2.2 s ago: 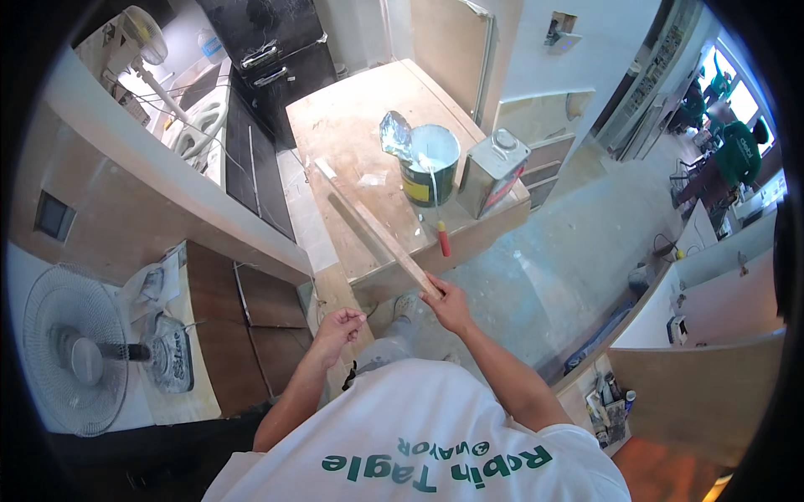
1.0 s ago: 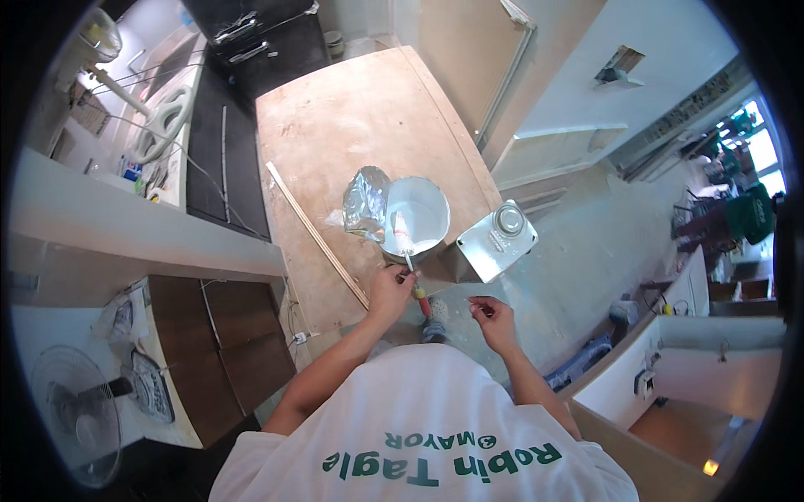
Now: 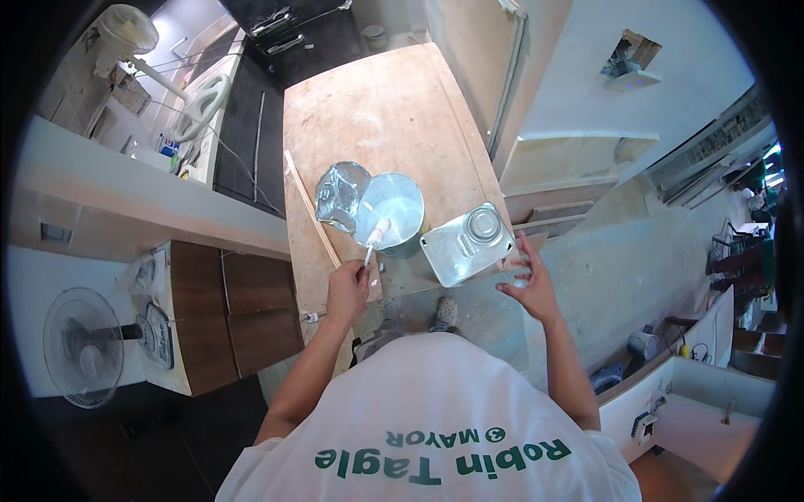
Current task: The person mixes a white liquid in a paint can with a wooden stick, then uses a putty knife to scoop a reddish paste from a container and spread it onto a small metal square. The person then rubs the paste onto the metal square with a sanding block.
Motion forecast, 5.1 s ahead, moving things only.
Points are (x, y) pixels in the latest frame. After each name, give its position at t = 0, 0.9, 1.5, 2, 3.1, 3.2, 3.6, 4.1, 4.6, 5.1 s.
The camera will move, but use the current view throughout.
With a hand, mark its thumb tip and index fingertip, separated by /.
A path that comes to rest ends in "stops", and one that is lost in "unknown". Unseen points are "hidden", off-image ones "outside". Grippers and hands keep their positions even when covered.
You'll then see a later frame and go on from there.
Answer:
small paint roller with red and yellow handle: (368, 257) (359, 272) (353, 246) (312, 214) (475, 477) (459, 483) (444, 489) (452, 480) (456, 475) (468, 490)
left hand: (366, 269)/(365, 269) (369, 265)/(370, 267) (362, 240)/(361, 246) (321, 222)/(339, 231) (426, 378)/(428, 375) (399, 352)/(395, 349) (333, 311)/(323, 307) (317, 311)/(309, 309) (300, 332)/(292, 332) (360, 320)/(365, 313)
right hand: (500, 288)/(519, 236) (488, 291)/(498, 221) (487, 289)/(492, 220) (519, 277)/(532, 233) (437, 456)/(445, 462) (428, 463)/(431, 471) (415, 472)/(419, 477) (420, 465)/(427, 469) (428, 463)/(435, 466) (505, 400)/(501, 401)

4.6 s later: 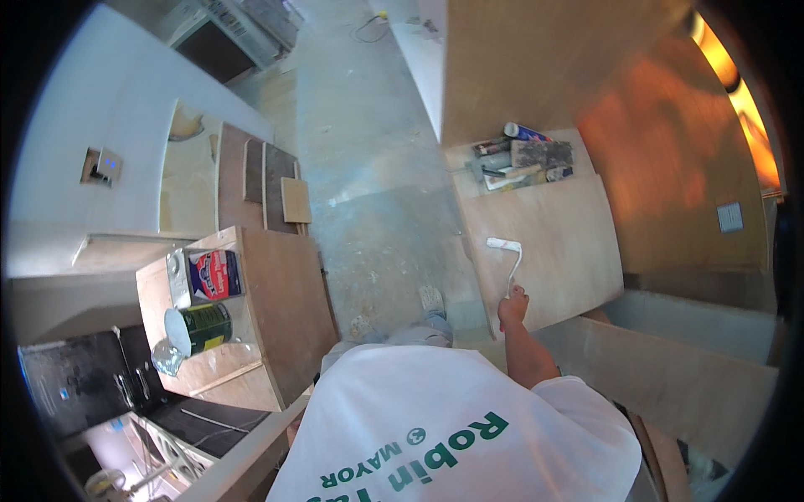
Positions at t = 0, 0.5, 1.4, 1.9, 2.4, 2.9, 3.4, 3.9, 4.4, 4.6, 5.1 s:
small paint roller with red and yellow handle: (514, 267) (475, 262) hidden hidden hidden hidden hidden hidden hidden hidden hidden
rectangular lacquer thinner can: (206, 275) (206, 275) (207, 267) (186, 274) (173, 287) (176, 288) (176, 288) (173, 292) (172, 292) (180, 284) (174, 289)
left hand: (308, 416)/(309, 422) (275, 362)/(275, 356) (229, 279)/(217, 290) (215, 282)/(208, 287) (195, 290)/(194, 286) (198, 286)/(195, 277) (206, 282)/(199, 273) (192, 291)/(194, 280) stops
right hand: (507, 299)/(515, 290) (356, 226)/(363, 229) (220, 257)/(194, 249) (196, 263)/(170, 254) (177, 278)/(153, 265) (175, 282)/(152, 273) (170, 290)/(149, 280) (170, 291)/(149, 275) (169, 291)/(148, 273) unknown

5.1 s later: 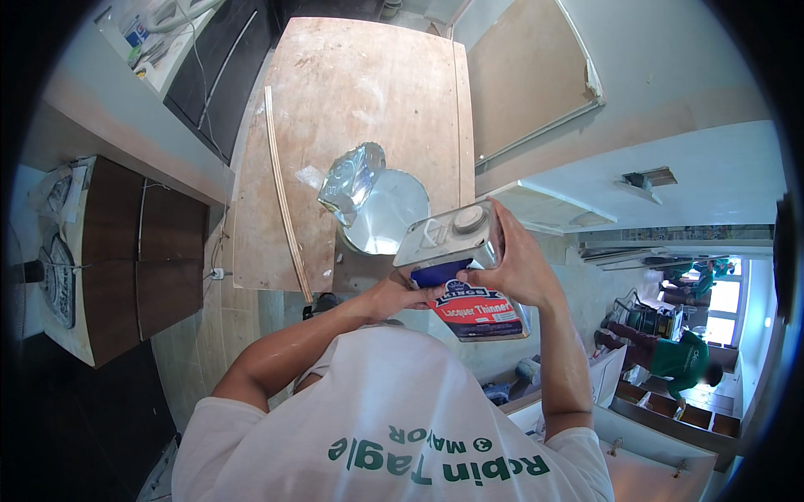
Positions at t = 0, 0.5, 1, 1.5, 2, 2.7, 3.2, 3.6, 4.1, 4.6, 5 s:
rectangular lacquer thinner can: (459, 271) (461, 268) (462, 269) (460, 269) (461, 260) (473, 250) (504, 265) (499, 274) (457, 271) (461, 261) (459, 251)
left hand: (444, 292)/(442, 268) (447, 287)/(444, 266) (445, 286)/(447, 269) (442, 282)/(441, 267) (452, 292)/(448, 260) (366, 293)/(361, 299) (432, 263)/(444, 266) (424, 269)/(421, 280) (379, 272)/(375, 290) (353, 289)/(353, 291) (333, 289)/(328, 289)
right hand: (467, 277)/(497, 199) (469, 273)/(497, 195) (469, 271)/(496, 194) (469, 273)/(495, 195) (475, 282)/(499, 198) (494, 281)/(521, 195) (554, 304)/(565, 264) (534, 306)/(554, 218) (481, 281)/(495, 194) (483, 265)/(486, 180) (486, 275)/(494, 188)

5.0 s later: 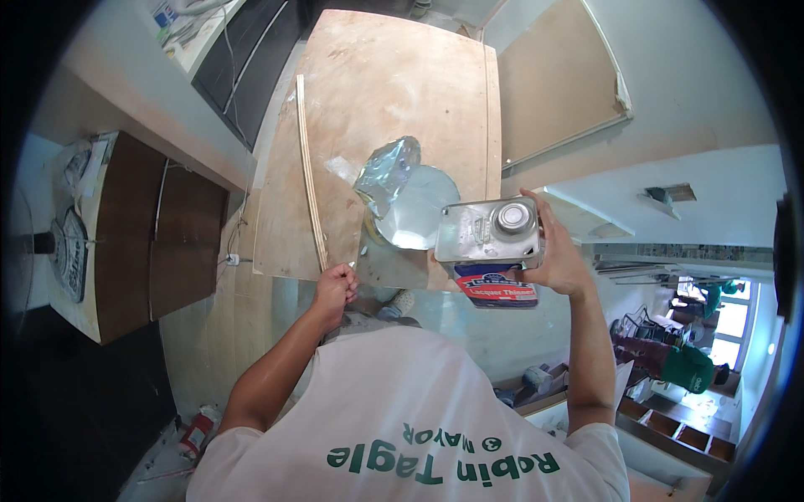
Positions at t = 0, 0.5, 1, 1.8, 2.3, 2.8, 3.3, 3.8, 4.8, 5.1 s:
long wooden stick: (308, 177) (308, 177) (308, 177) (299, 149) (523, 411) (605, 408) (533, 298) (475, 253) (466, 237) (448, 273)
rectangular lacquer thinner can: (490, 248) (517, 234) (513, 238) (490, 247) stops
left hand: (354, 281)/(350, 281) (295, 294)/(298, 296) (312, 252)/(305, 260) (325, 228)/(322, 217) (497, 459)/(513, 420) (360, 230)/(359, 223) (371, 176)/(374, 183) (348, 178)/(352, 189) (344, 184)/(347, 191) (342, 182)/(342, 192)
right hand: (512, 275)/(524, 190) (503, 261)/(543, 225) (481, 256)/(533, 247) (416, 346)/(443, 332) (558, 329)/(641, 317) (601, 390)/(612, 385) (487, 264)/(495, 263) (396, 215)/(406, 215) (363, 235)/(374, 229) (376, 226)/(385, 212)

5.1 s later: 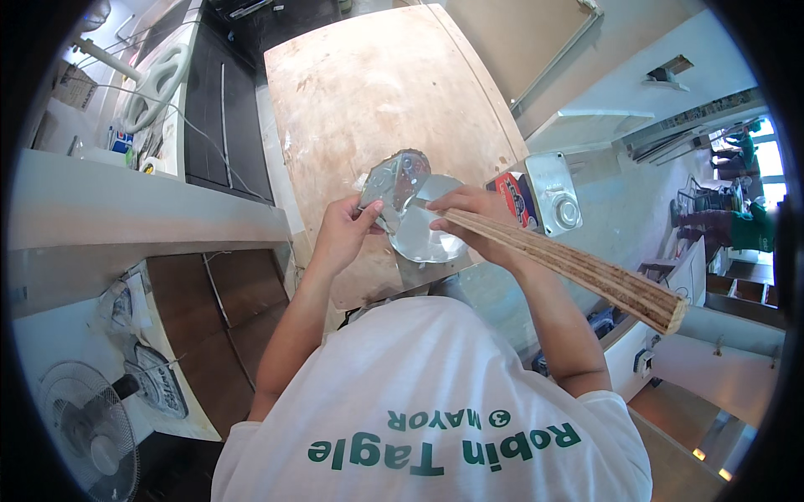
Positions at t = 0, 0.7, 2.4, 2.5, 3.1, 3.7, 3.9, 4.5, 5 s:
long wooden stick: (515, 240) (538, 209) (514, 223) (513, 218) (525, 247) (513, 203) (525, 182) (517, 217) (524, 235)
right hand: (434, 227)/(434, 210) (449, 250)/(451, 233) (448, 252)/(455, 237) (443, 255)/(450, 241) (449, 233)/(453, 219) (449, 220)/(453, 212) (465, 205)/(471, 198) (450, 252)/(448, 240) (442, 232)/(441, 218)

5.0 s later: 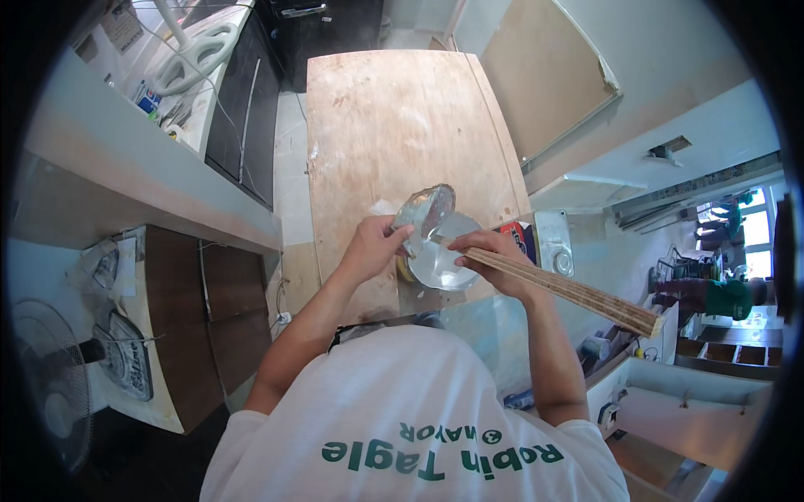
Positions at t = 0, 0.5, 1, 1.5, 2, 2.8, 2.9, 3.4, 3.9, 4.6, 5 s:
long wooden stick: (528, 274) (529, 264) (536, 263) (548, 265) (536, 267) (536, 295) (534, 286) (542, 274) (523, 278) (519, 244) (532, 274)
left hand: (411, 228)/(412, 232) (377, 223)/(383, 233) (320, 247)/(324, 257) (321, 253)/(324, 259) (324, 254)/(328, 259) (319, 255)/(322, 259) (316, 254)/(320, 259) (316, 252)/(319, 257) (298, 273)/(299, 272) (280, 332)/(276, 331) (265, 295)/(262, 294)
right hand: (457, 261)/(456, 250) (460, 268)/(460, 253) (478, 273)/(483, 268) (494, 267)/(493, 262) (478, 274)/(478, 264) (479, 284)/(480, 275) (472, 286)/(474, 277) (484, 266)/(486, 261) (465, 282)/(466, 274) (460, 261)/(465, 258) (472, 264)/(477, 256)

